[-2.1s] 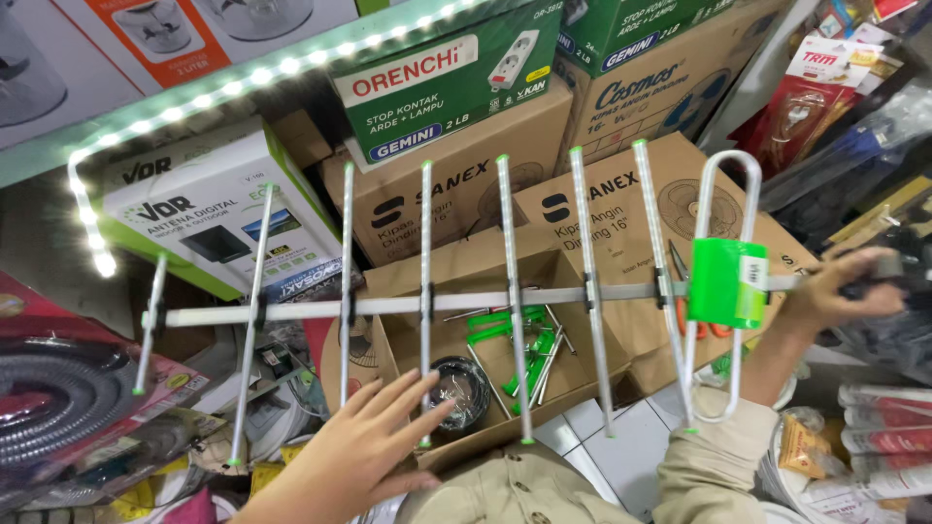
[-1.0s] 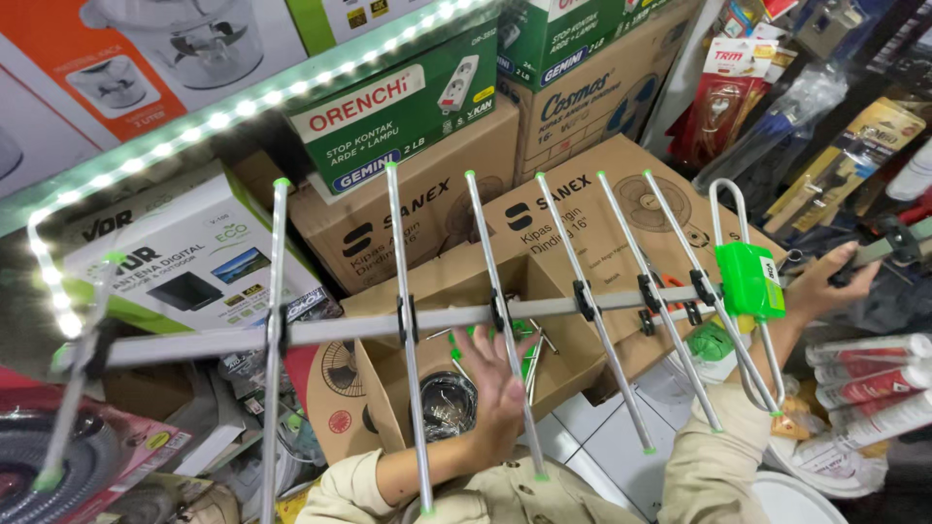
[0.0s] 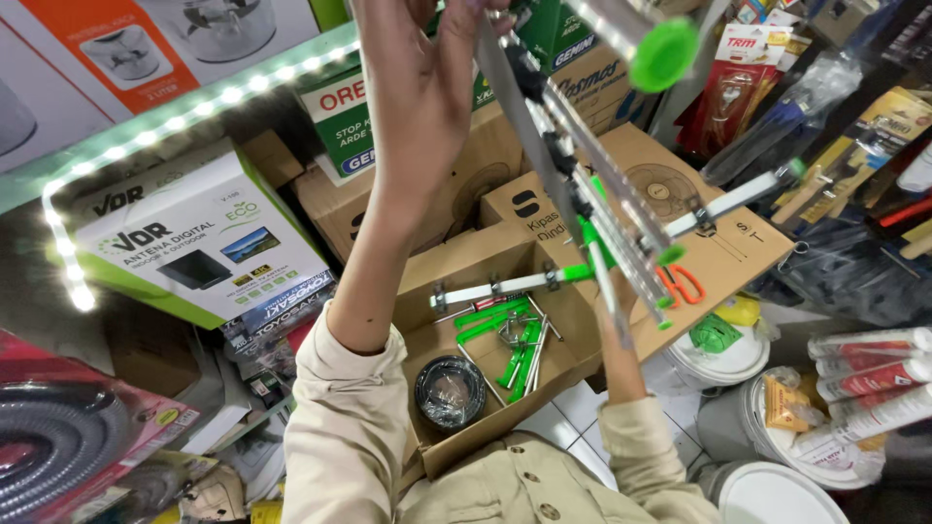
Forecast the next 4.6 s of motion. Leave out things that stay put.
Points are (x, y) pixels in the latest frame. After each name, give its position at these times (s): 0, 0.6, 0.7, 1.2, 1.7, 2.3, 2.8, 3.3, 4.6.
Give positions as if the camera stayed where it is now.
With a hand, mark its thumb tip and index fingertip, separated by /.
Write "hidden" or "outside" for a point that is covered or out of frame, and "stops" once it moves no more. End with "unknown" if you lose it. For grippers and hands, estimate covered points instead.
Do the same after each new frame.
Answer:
aluminium TV antenna with green fittings: (561, 182) (524, 225) (513, 213) (483, 238) (466, 245) (469, 237) (486, 243) (487, 241) (526, 249)
left hand: (476, 4)/outside (540, 223)/(487, 157) (539, 247)/(510, 192) (488, 246)/(484, 235) (475, 257)/(475, 248) (482, 254)/(478, 249) (481, 257)/(486, 242) (484, 263)/(494, 246) (482, 305)/(480, 296)
right hand: (619, 252)/(650, 238) (551, 303)/(562, 286) (549, 309)/(571, 294) (512, 327)/(516, 320) (545, 346)/(546, 353) (534, 318)/(524, 300) (509, 313)/(509, 279) (488, 315)/(497, 267) (489, 287)/(499, 247)

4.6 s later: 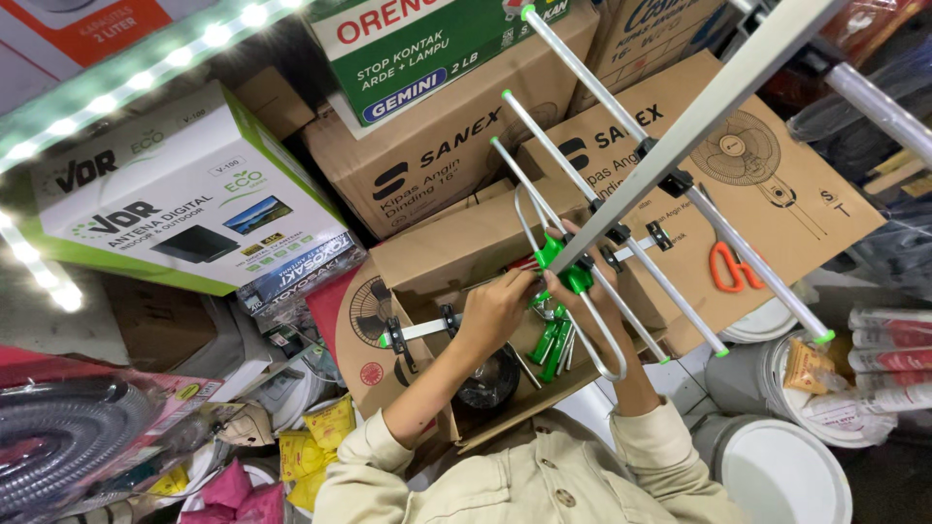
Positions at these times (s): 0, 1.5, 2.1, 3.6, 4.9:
aluminium TV antenna with green fittings: (597, 230) (620, 231) (615, 237) (643, 267) (638, 267)
left hand: (533, 290)/(532, 280) (546, 293)/(546, 281) (548, 316)/(546, 290) (571, 305)/(568, 297) (564, 302)/(563, 309)
right hand: (548, 275)/(564, 225) (563, 279)/(581, 232) (567, 288)/(581, 238) (583, 303)/(596, 249) (580, 304)/(598, 251)

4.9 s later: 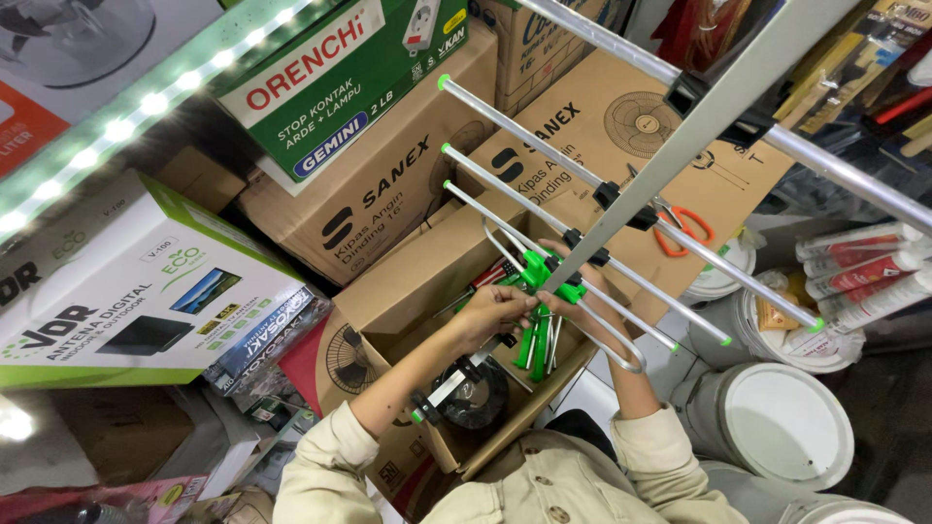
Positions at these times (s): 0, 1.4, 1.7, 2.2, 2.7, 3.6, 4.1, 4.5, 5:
aluminium TV antenna with green fittings: (585, 250) (582, 255) (574, 255) (553, 243) (532, 246) (516, 235) (518, 232) (485, 235) (453, 261)
left hand: (529, 301)/(530, 307) (524, 302)/(525, 302) (528, 279)/(519, 249) (539, 292)/(530, 262) (529, 292)/(525, 278) (523, 281)/(520, 271) (522, 278)/(512, 273) (508, 273)/(506, 243) (491, 287)/(481, 266)
right hand: (539, 299)/(545, 245) (537, 306)/(541, 250) (548, 317)/(540, 258) (542, 280)/(527, 245) (547, 312)/(544, 259) (541, 302)/(543, 246) (608, 243)/(649, 202) (609, 214)/(613, 196) (609, 225)/(612, 207)

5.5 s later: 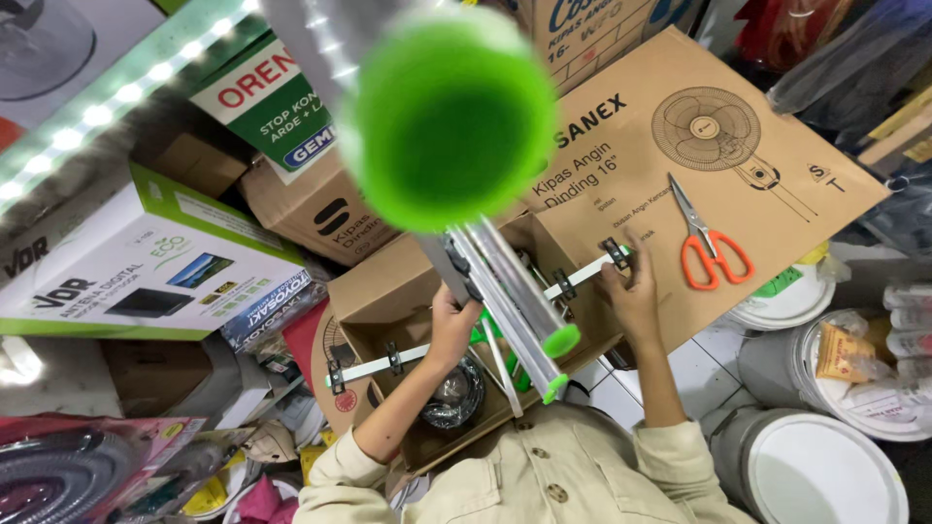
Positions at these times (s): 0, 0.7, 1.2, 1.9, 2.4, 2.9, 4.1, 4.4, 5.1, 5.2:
aluminium TV antenna with green fittings: (454, 277) (435, 262) (435, 257) (440, 247) (452, 247) (460, 252) (455, 247) stops
short aluminium rod: hidden hidden (560, 360) hidden hidden hidden (539, 362) hidden hidden hidden
left hand: (480, 297)/(479, 286) (465, 286)/(466, 270) (462, 280)/(464, 261) (464, 280)/(463, 262) (469, 283)/(463, 258) (474, 288)/(471, 273) (470, 278)/(479, 272) (486, 280)/(507, 289) (491, 286)/(505, 289) (494, 285)/(509, 293)
right hand: (606, 264)/(624, 234) (560, 344)/(563, 338) (589, 327)/(582, 325) (525, 323)/(520, 313) (512, 317)/(512, 306) (500, 311)/(497, 302) (508, 308)/(516, 302) (507, 314)/(509, 312) (512, 308)/(513, 301) (510, 307)/(514, 301)

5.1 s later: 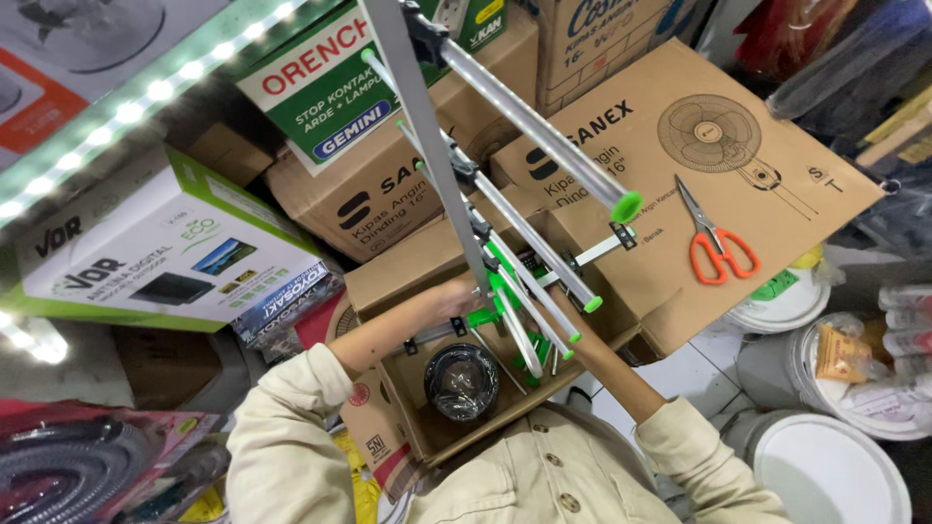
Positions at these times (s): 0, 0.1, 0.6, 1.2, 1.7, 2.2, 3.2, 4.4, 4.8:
aluminium TV antenna with green fittings: (467, 240) (463, 241) (463, 252) (478, 244) (469, 252) (474, 259) (469, 264) (477, 209) (545, 204)
short aluminium rod: hidden hidden hidden hidden hidden hidden hidden (603, 266) (663, 247)
left hand: (502, 277)/(515, 282) (505, 276)/(519, 285) (505, 267)/(522, 278) (511, 263)/(518, 277) (510, 274)/(526, 280) (516, 272)/(530, 272) (523, 272)/(536, 269) (499, 187)/(494, 178) (568, 176)/(555, 162)
right hand: (524, 298)/(524, 292) (522, 297)/(524, 292) (526, 300)/(535, 283) (524, 302)/(528, 301) (524, 301)/(528, 298) (530, 303)/(533, 297) (531, 311)/(535, 301) (592, 286)/(597, 270) (638, 272)/(648, 248)

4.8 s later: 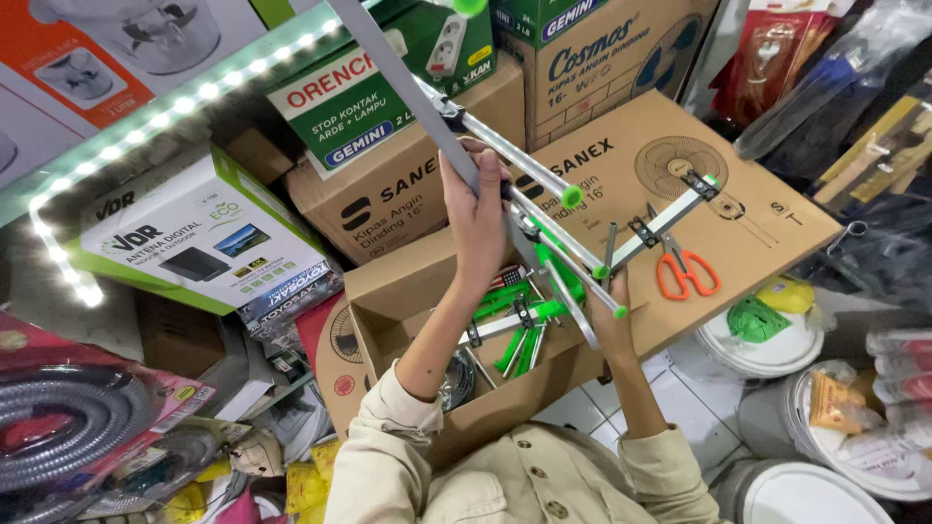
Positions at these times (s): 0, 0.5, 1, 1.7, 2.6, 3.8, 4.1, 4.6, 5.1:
aluminium TV antenna with green fittings: (492, 196) (522, 188) (493, 219) (405, 299) (402, 320) (388, 326) stops
short aluminium rod: (609, 255) (625, 245) (597, 244) (552, 243) (536, 257) (521, 264) (521, 268) (528, 275) (531, 279)
left hand: (486, 154)/(482, 147) (539, 148)/(527, 139) (480, 165)/(454, 148) (387, 294)/(367, 278) (394, 335)/(383, 332) (508, 255)/(525, 233) (504, 263)/(527, 256) (511, 265)/(520, 247) (516, 269)/(529, 257)
right hand: (586, 275)/(596, 256) (604, 282)/(600, 270) (588, 270)/(588, 245) (564, 255)/(588, 223) (547, 259)/(571, 235) (542, 272)/(554, 243) (536, 287)/(554, 246) (528, 288)/(557, 255) (525, 280)/(544, 252)

